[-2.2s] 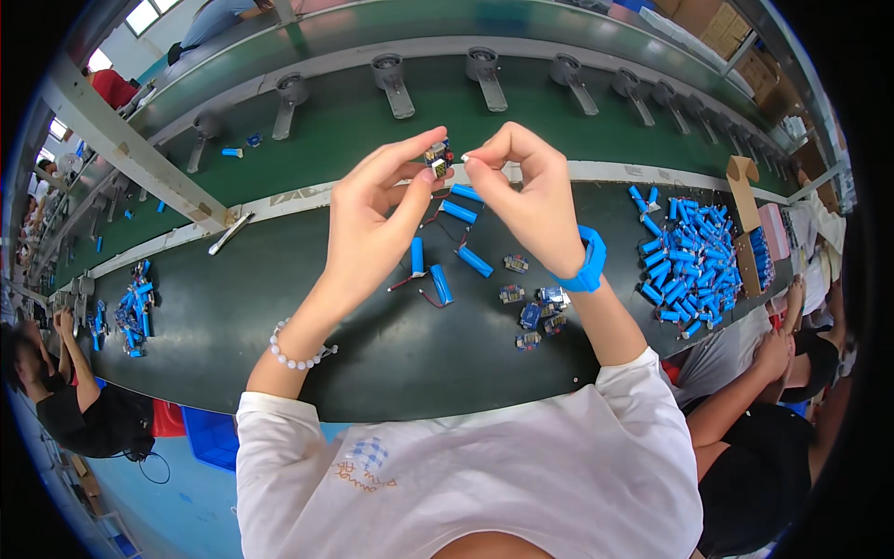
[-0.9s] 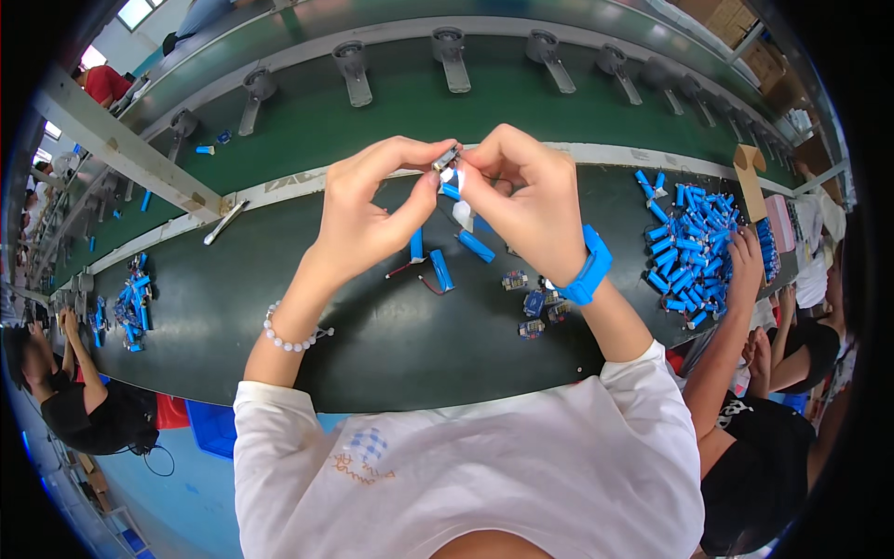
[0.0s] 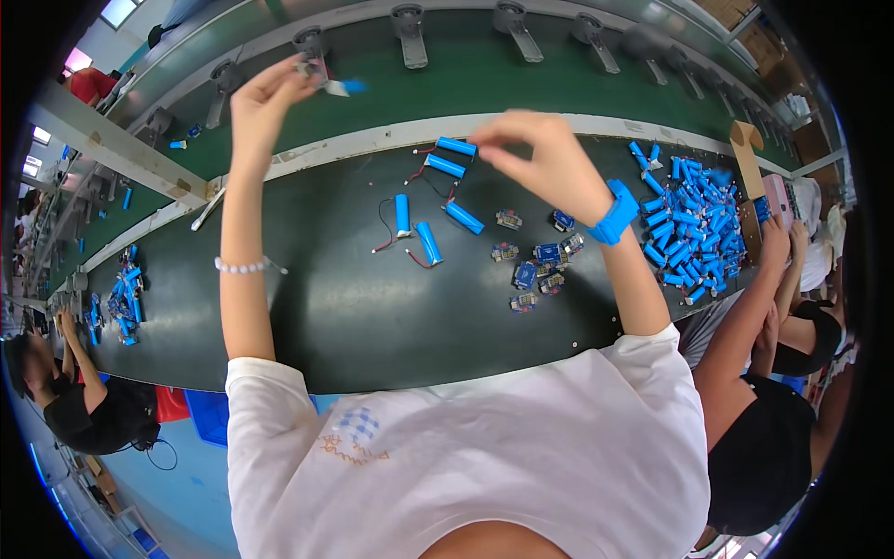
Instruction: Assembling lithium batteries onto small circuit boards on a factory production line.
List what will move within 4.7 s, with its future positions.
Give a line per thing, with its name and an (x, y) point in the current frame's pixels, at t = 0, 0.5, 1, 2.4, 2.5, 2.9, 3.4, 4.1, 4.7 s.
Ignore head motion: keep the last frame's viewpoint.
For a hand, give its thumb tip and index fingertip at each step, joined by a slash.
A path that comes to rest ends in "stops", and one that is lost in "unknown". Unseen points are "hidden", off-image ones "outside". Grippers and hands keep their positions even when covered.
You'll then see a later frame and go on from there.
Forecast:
blue lithium battery with wires: (351, 87) (268, 88) (210, 103) stops
blue lithium battery with wires: (464, 218) (506, 195) (544, 176) (498, 124) (504, 122) (493, 125) (458, 142) (253, 89) hidden
small circuit board: (508, 219) (511, 219) (513, 219) (403, 100) (409, 96) (414, 108) (403, 133) (236, 88) hidden
left hand: (301, 77)/(304, 58) (262, 85)/(242, 76) (499, 228)/(504, 209) (415, 142)/(411, 87) (425, 140)/(417, 81) (416, 150)/(416, 96) (409, 165)/(410, 128) (242, 90)/(232, 85) (351, 84)/(368, 68)
right hand: (488, 152)/(477, 139) (436, 204)/(456, 199) (541, 144)/(528, 141) (448, 122)/(456, 119) (449, 117)/(460, 115) (450, 120)/(458, 116) (429, 143)/(432, 136) (466, 147)/(461, 139) (442, 111)/(433, 108)

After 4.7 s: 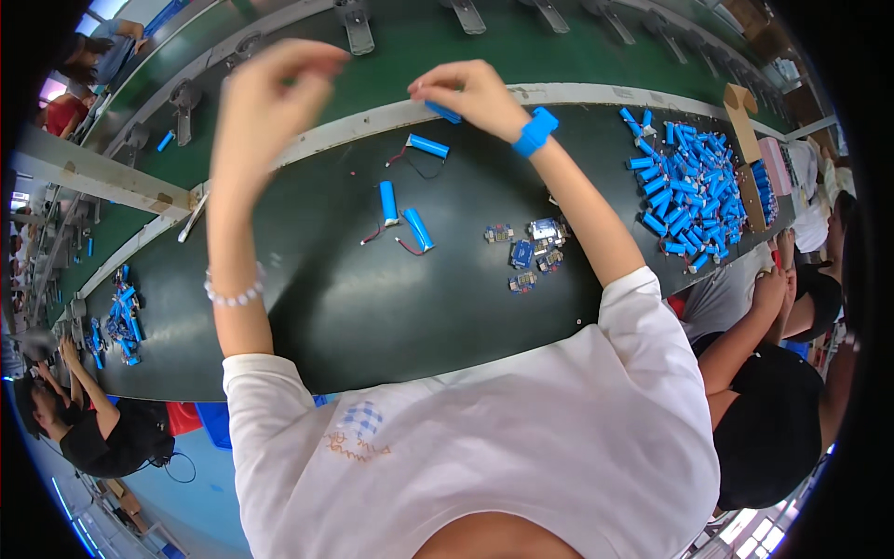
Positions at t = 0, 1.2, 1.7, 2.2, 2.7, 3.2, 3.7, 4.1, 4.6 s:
blue lithium battery with wires: (441, 110) (505, 115) (498, 122) hidden hidden hidden hidden (443, 158) hidden
small circuit board: (499, 233) (398, 74) (409, 88) (412, 92) (417, 120) (309, 100) (354, 87) (369, 96) (373, 99)
left hand: (323, 75)/(339, 56) (411, 107)/(395, 45) (417, 119)/(416, 68) (418, 117)/(417, 69) (427, 139)/(431, 102) (349, 112)/(345, 57) (370, 124)/(367, 69) (383, 132)/(381, 79) (396, 131)/(391, 72)
right hand: (422, 92)/(413, 90) (444, 93)/(442, 83) (440, 93)/(448, 88) (441, 94)/(450, 94) (449, 110)/(455, 110) (508, 27)/(507, 29) (426, 93)/(419, 79) (422, 100)/(412, 86) (416, 105)/(427, 93)

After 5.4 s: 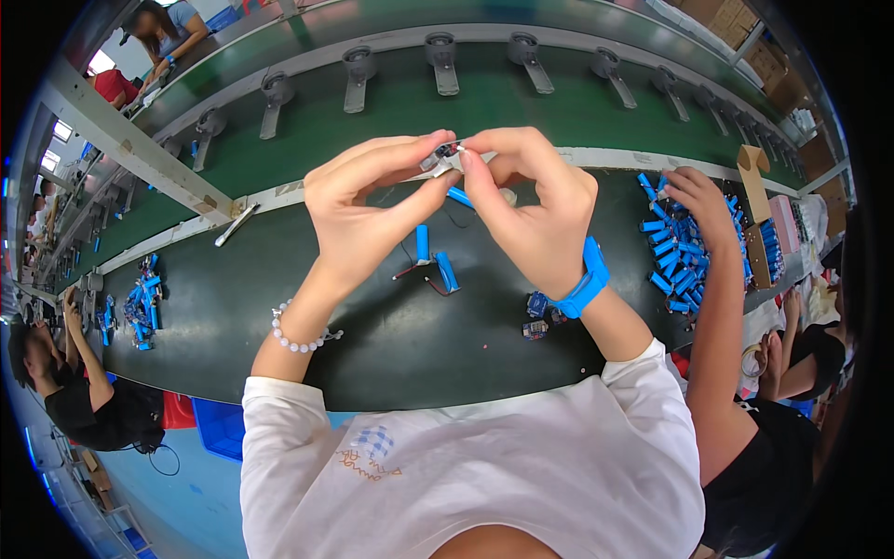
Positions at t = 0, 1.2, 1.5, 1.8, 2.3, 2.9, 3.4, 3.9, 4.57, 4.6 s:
small circuit board: (441, 157) (445, 164) (447, 172) (454, 184) (448, 195) (440, 181) (431, 177) (432, 178) (424, 189) (422, 188)
left hand: (443, 180)/(443, 135) (435, 173)/(446, 139) (434, 184)/(443, 151) (439, 193)/(448, 168) (439, 205)/(449, 179) (447, 202)/(443, 155) (440, 204)/(438, 160) (439, 202)/(438, 157) (417, 209)/(427, 174) (417, 210)/(427, 175)
right hand: (471, 161)/(475, 148) (469, 164)/(473, 150) (476, 174)/(476, 166) (486, 200)/(482, 171) (476, 186)/(476, 175) (470, 176)/(473, 173) (462, 183)/(465, 178) (461, 179)/(464, 178) (456, 188)/(461, 183) (455, 188)/(460, 183)

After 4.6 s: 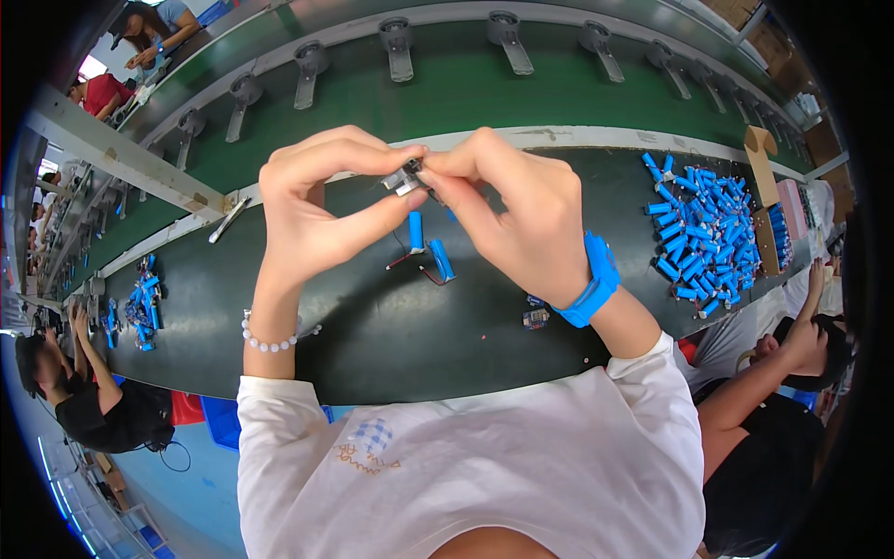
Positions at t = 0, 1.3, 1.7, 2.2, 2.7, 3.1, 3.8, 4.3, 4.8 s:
blue lithium battery with wires: hidden hidden hidden hidden (466, 229) (485, 231) (527, 236) (507, 253) (509, 253)
small circuit board: (405, 177) (413, 186) (409, 190) (413, 190) (416, 164) (420, 153) (401, 156) (402, 188) (412, 199)
left hand: (403, 200)/(410, 163) (414, 204)/(421, 160) (405, 203)/(413, 168) (406, 206)/(406, 178) (423, 190)/(421, 140) (420, 179)/(416, 127) (403, 184)/(392, 134) (397, 225)/(384, 157) (401, 244)/(394, 173)
right hand: (441, 175)/(445, 170) (452, 189)/(449, 181) (446, 188)/(442, 178) (445, 187)/(444, 175) (450, 165)/(441, 158) (449, 161)/(447, 157) (478, 169)/(468, 163) (454, 175)/(441, 181) (450, 188)/(446, 192)

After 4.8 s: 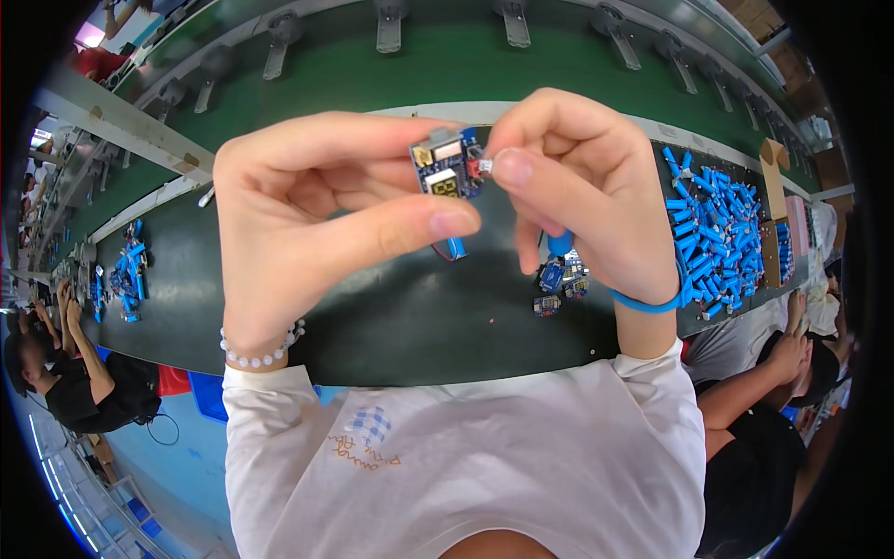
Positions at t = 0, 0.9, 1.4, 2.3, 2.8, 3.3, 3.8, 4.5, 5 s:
blue lithium battery with wires: (560, 240) (550, 195) hidden hidden hidden (779, 146) (755, 148) (654, 162) (635, 157)
small circuit board: (448, 165) (456, 165) (417, 106) outside hidden hidden hidden hidden hidden
small circuit board: hidden hidden hidden (634, 288) (634, 288) (634, 288) (622, 205) hidden hidden
left hand: (432, 218)/(427, 133) (446, 219)/(442, 136) (419, 143)/(418, 89) (376, 98)/(384, 17) (376, 94)/(399, 21) (523, 221)/(542, 210) (573, 198)/(578, 185) (499, 87)/(486, 10) (516, 112)/(502, 25)
right hand: (499, 157)/(491, 162) (499, 171)/(493, 164) (553, 87)/(543, 58) outside unknown

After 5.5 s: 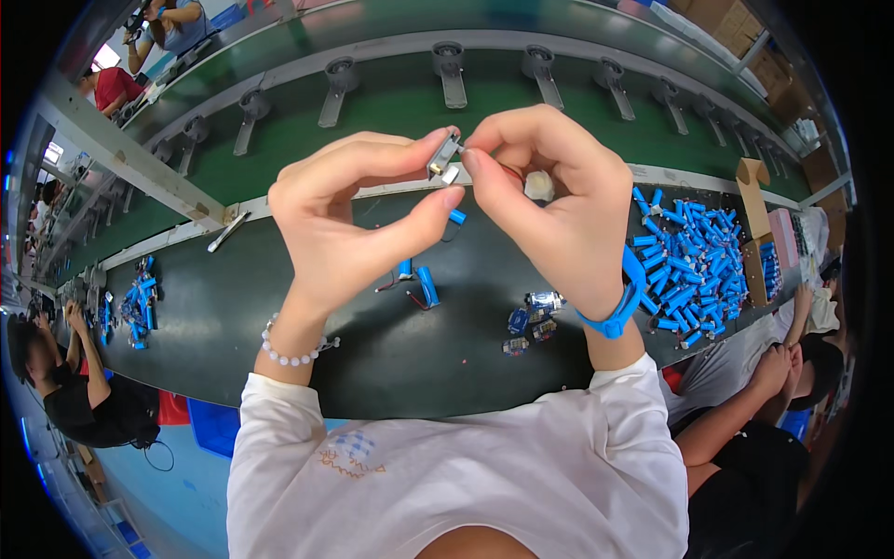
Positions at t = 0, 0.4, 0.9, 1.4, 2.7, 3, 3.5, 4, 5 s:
blue lithium battery with wires: (472, 223) (465, 220) (470, 222) (360, 126) (336, 151) stops
blue lithium battery with wires: (455, 215) (455, 215) (455, 215) (446, 213) (506, 165) (514, 172) (510, 194) (509, 182) (507, 159)
small circuit board: (444, 157) (421, 166) (428, 169) (354, 115) (327, 178) stops
small circuit board: (539, 300) (539, 300) (539, 300) (539, 300) (524, 272) (499, 192) (459, 138) (446, 127) (458, 134)
left hand: (446, 195)/(440, 136) (434, 199)/(432, 154) (432, 186)/(428, 137) (362, 119)/(346, 99) (517, 277)/(521, 272) (492, 201)/(500, 183) (451, 147)/(445, 125) (449, 144)/(438, 99) (457, 160)/(456, 117)
right hand: (475, 162)/(477, 147) (470, 166)/(479, 154) (468, 158)/(469, 141) (447, 195)/(442, 188) (496, 106)/(482, 105) (504, 112)/(489, 109) (473, 142)/(479, 153) (472, 136)/(478, 142) (473, 138)/(482, 146)

